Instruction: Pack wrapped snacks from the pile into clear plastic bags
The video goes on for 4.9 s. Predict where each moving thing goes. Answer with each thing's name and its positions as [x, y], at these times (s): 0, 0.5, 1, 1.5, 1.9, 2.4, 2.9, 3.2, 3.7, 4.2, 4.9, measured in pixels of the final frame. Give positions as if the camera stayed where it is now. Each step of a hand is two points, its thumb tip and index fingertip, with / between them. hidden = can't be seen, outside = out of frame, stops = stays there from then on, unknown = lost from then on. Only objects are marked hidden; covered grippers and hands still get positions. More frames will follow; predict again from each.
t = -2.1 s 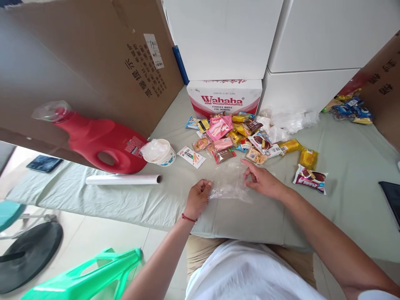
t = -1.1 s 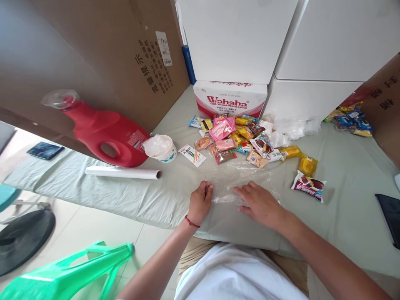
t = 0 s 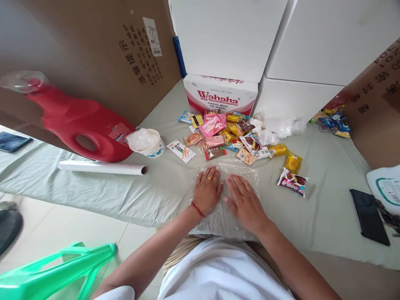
brown snack packet with red ends: [215, 152] [215, 152] [219, 152] [231, 190] [229, 192] [226, 187] [234, 178] [215, 189] [223, 192] stops
pink wafer packet: [211, 127] [211, 127] [211, 127] [211, 127] [211, 127] [211, 127] [211, 127] [211, 127] [211, 127] [211, 127] [220, 138]
left hand: [220, 181]/[219, 170] [212, 180]/[210, 167] [212, 180]/[210, 167] [209, 179]/[209, 167] [210, 176]/[211, 165] [211, 173]/[211, 162] [210, 172]/[211, 161] unknown
right hand: [228, 201]/[224, 187] [239, 178]/[236, 176] [214, 157]/[221, 147] [224, 192]/[226, 183] [242, 186]/[242, 175] [229, 188]/[226, 172] [237, 183]/[231, 176] [215, 201]/[214, 183] [232, 157]/[228, 153] [226, 149]/[230, 148] [223, 141]/[225, 136]

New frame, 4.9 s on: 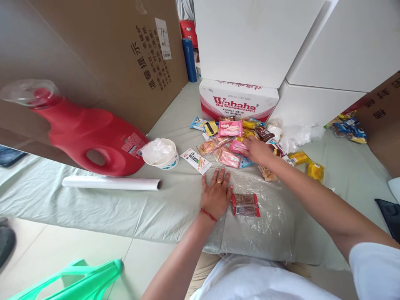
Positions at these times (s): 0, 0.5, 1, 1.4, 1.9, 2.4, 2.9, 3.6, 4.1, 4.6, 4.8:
clear plastic wrap sheet: [253, 221] [253, 221] [253, 221] [253, 221] [253, 221] [246, 218] [250, 222] [239, 225] [236, 223] stops
yellow snack packet with black stripe: [211, 127] [211, 128] [231, 144] [242, 203] [244, 204] [245, 203] [245, 203] [238, 206] [239, 206] [241, 206] [239, 203]
pink wafer packet: [239, 147] [250, 154] stops
left hand: [232, 186]/[231, 172] [231, 186]/[230, 172] [231, 185]/[231, 172] [230, 184]/[231, 172] [226, 182]/[228, 172] [237, 196]/[230, 176] [241, 201]/[230, 171] [231, 199]/[234, 191] [205, 203]/[208, 192] [211, 193]/[212, 195] [221, 202]/[224, 178]
right hand: [243, 150]/[243, 145] [217, 128]/[220, 124] [228, 150]/[222, 139] [248, 217]/[236, 197] [247, 214]/[242, 191] [240, 181]/[240, 172] [243, 187]/[243, 185] [246, 210]/[231, 203] [245, 209]/[233, 199] [241, 217]/[233, 205] [241, 216]/[232, 208]

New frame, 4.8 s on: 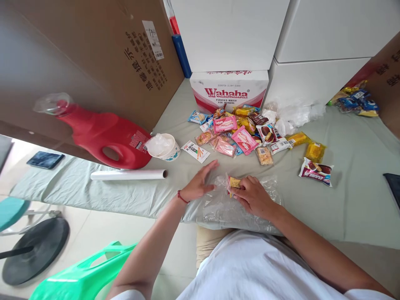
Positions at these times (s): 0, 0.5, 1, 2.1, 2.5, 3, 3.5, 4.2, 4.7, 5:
clear plastic wrap sheet: [233, 203] [236, 200] [245, 204] [243, 199] [244, 197] [238, 193] [235, 194] [228, 182] [227, 185] [227, 186]
yellow snack packet with black stripe: [234, 185] [234, 182] hidden [245, 187] [244, 190] [238, 187] stops
left hand: [217, 185]/[219, 163] [201, 191]/[202, 199] [238, 183]/[249, 186] [239, 193]/[245, 191] [228, 199]/[244, 193] [226, 201]/[230, 200] [220, 205]/[224, 199] [207, 168]/[208, 154] [209, 187]/[204, 191] [206, 191]/[213, 218]
right hand: [237, 196]/[228, 189] [236, 191]/[228, 185] [238, 193]/[228, 190] [254, 203]/[248, 204] [244, 178]/[243, 182] stops

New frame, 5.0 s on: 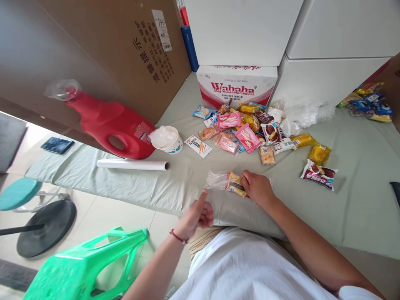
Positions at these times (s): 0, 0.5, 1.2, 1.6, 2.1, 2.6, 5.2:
clear plastic wrap sheet: [227, 182] [232, 181] [245, 189] [255, 188] [252, 186] [249, 187] hidden
left hand: [206, 185]/[211, 212] [227, 173]/[220, 178] [249, 194]/[251, 182] [245, 194]/[249, 181] [246, 193]/[250, 184] [243, 186]/[232, 176] [208, 191]/[210, 188]
right hand: [244, 177]/[244, 182] [244, 178]/[244, 182] [244, 175]/[243, 180] [266, 166]/[263, 166] [265, 181]/[266, 175] [264, 192]/[263, 193] [289, 132]/[290, 126]

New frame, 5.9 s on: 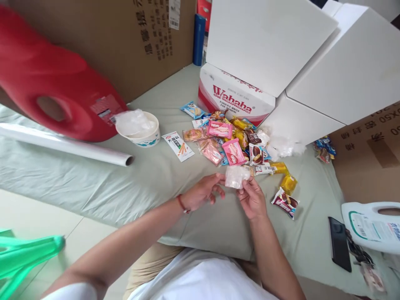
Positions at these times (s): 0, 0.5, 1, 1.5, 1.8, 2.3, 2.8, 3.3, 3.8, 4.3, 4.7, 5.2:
clear plastic wrap sheet: [236, 177] [231, 185] [237, 187] [220, 188] [218, 185] [224, 181] [230, 187] [229, 182] [234, 185] [238, 188] [237, 189] [232, 226]
left hand: [223, 177]/[226, 184] [224, 178]/[226, 177] [214, 170]/[216, 175] [225, 181]/[221, 182] [225, 186]/[218, 181] [215, 162]/[211, 169] [218, 181]/[217, 177] [219, 172]/[217, 176] [214, 163]/[209, 167] [211, 160]/[206, 163] [219, 170]/[214, 174] [198, 190]/[192, 192]
right hand: [243, 181]/[246, 182] [240, 180]/[240, 183] [258, 176]/[257, 180] [237, 171]/[237, 170] [225, 179]/[224, 180] [247, 181]/[249, 181] [249, 181]/[249, 176] [252, 180]/[252, 178] [270, 192]/[268, 193] [275, 197]/[279, 195] [220, 191]/[224, 184] [270, 212]/[267, 214]

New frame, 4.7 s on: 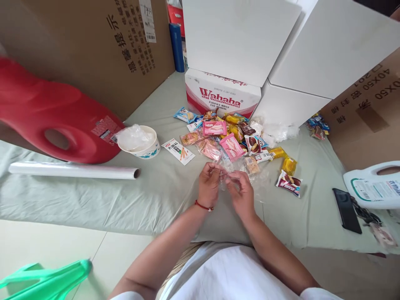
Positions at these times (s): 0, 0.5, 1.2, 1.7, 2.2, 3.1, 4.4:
clear plastic wrap sheet: [241, 177] [242, 208] [234, 193] [237, 192] [238, 180] [250, 190] [243, 204]
left hand: [220, 164]/[217, 168] [205, 183]/[200, 187] [208, 165]/[206, 169] [206, 164]/[204, 168] [209, 163]/[206, 167] [211, 157]/[207, 162] [223, 196]/[228, 187]
right hand: [226, 182]/[228, 175] [272, 189]/[271, 192] [270, 171]/[270, 166] [271, 188]/[270, 185] [259, 194]/[267, 172] [239, 220]/[237, 227] [199, 223]/[187, 217]

